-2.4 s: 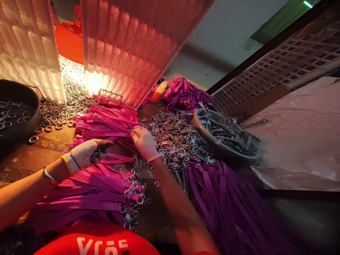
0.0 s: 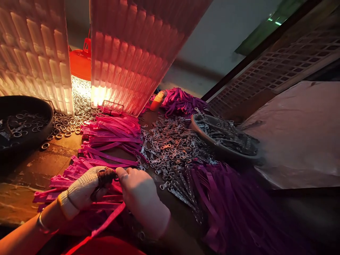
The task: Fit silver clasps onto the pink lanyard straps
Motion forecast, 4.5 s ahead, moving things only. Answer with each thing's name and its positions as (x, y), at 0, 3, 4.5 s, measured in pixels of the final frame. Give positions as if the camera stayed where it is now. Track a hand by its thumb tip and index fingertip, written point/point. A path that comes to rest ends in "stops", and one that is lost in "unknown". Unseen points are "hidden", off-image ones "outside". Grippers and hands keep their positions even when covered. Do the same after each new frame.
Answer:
right hand: (125, 178)/(120, 175) (149, 165)/(146, 166) (142, 164)/(139, 161)

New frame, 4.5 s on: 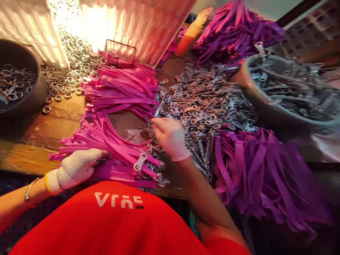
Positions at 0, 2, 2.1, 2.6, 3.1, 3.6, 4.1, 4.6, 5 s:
silver clasp: (151, 125) (158, 130) (159, 120) (140, 128) (134, 137) (135, 136) (131, 141) hidden hidden
pink lanyard strap: hidden (153, 104) (151, 106) (130, 138) (129, 147) (126, 146) (124, 150) hidden hidden
left hand: (89, 164)/(107, 155) (151, 103)/(152, 101) (146, 106)/(151, 105) (138, 126)/(130, 136) (135, 141)/(129, 149) (130, 139)/(125, 146) (129, 143)/(125, 146) (133, 135)/(141, 131) (144, 155)/(151, 141)
right hand: (151, 128)/(147, 124) (162, 132)/(158, 124) (163, 128)/(157, 120) (143, 133)/(138, 126) (138, 140)/(135, 135) (133, 144)/(135, 131) (128, 148)/(135, 144) (171, 124)/(169, 124) (152, 134)/(147, 122)

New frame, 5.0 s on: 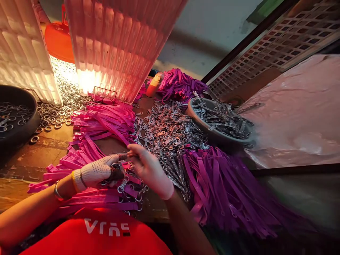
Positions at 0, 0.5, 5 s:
silver clasp: (129, 154) (123, 160) hidden
left hand: (125, 176)/(132, 164) (115, 165)/(117, 167) (82, 239)/outside
right hand: (132, 157)/(127, 148) (122, 163)/(121, 153) unknown

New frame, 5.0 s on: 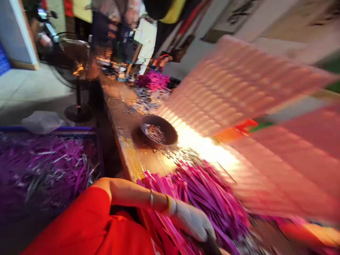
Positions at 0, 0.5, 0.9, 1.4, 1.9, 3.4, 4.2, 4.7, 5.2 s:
silver clasp: hidden hidden hidden hidden (236, 223) (242, 227) (232, 228) (219, 225) (235, 248)
pink lanyard strap: hidden hidden hidden hidden hidden (230, 228) (218, 226) (205, 221) (206, 214)
left hand: (197, 231)/(200, 237) (199, 179)/(204, 181) (216, 201)/(222, 202) (230, 210)/(223, 214) (245, 225)/(227, 224) (259, 230)/(233, 223) (236, 232)/(225, 229) (223, 228)/(211, 227) unknown

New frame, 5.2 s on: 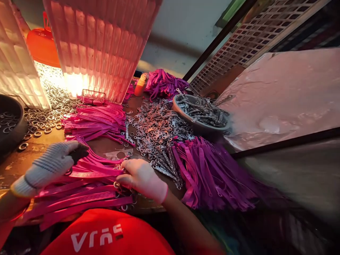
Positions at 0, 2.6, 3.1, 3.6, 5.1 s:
silver clasp: hidden (117, 164) (115, 162) (117, 163) (112, 160)
pink lanyard strap: hidden (100, 162) (98, 160) (96, 163) (107, 174)
right hand: (117, 171)/(123, 169) (116, 165)/(116, 162) (118, 164)/(115, 162) (118, 164)/(116, 162) (120, 160)/(114, 158)

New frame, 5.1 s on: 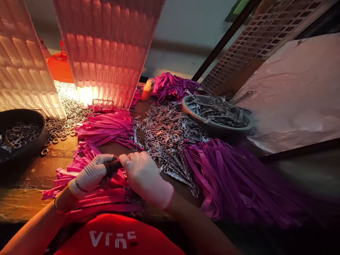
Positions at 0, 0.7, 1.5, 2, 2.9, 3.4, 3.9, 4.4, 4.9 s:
silver clasp: (121, 163) (127, 162) (129, 167) (141, 168) hidden hidden hidden hidden hidden
pink lanyard strap: (116, 176) (119, 177) (118, 183) (117, 171) hidden hidden hidden hidden hidden
silver clasp: hidden hidden hidden hidden (110, 170) (119, 170) (123, 171) (116, 173) (117, 173)
left hand: (118, 164)/(115, 171) (123, 169)/(122, 173) (124, 174)/(124, 181) (107, 156)/(107, 160) (117, 169)/(119, 161) (120, 172)/(122, 171) (123, 173)/(121, 174) (118, 172)/(114, 178) (119, 176)/(115, 180)
right hand: (128, 163)/(122, 161) (130, 162)/(127, 159) (130, 172)/(131, 171) (143, 162)/(147, 160) (121, 175)/(111, 168) (123, 173)/(113, 163) (128, 176)/(119, 164) (125, 176)/(118, 170) (119, 172)/(119, 174)

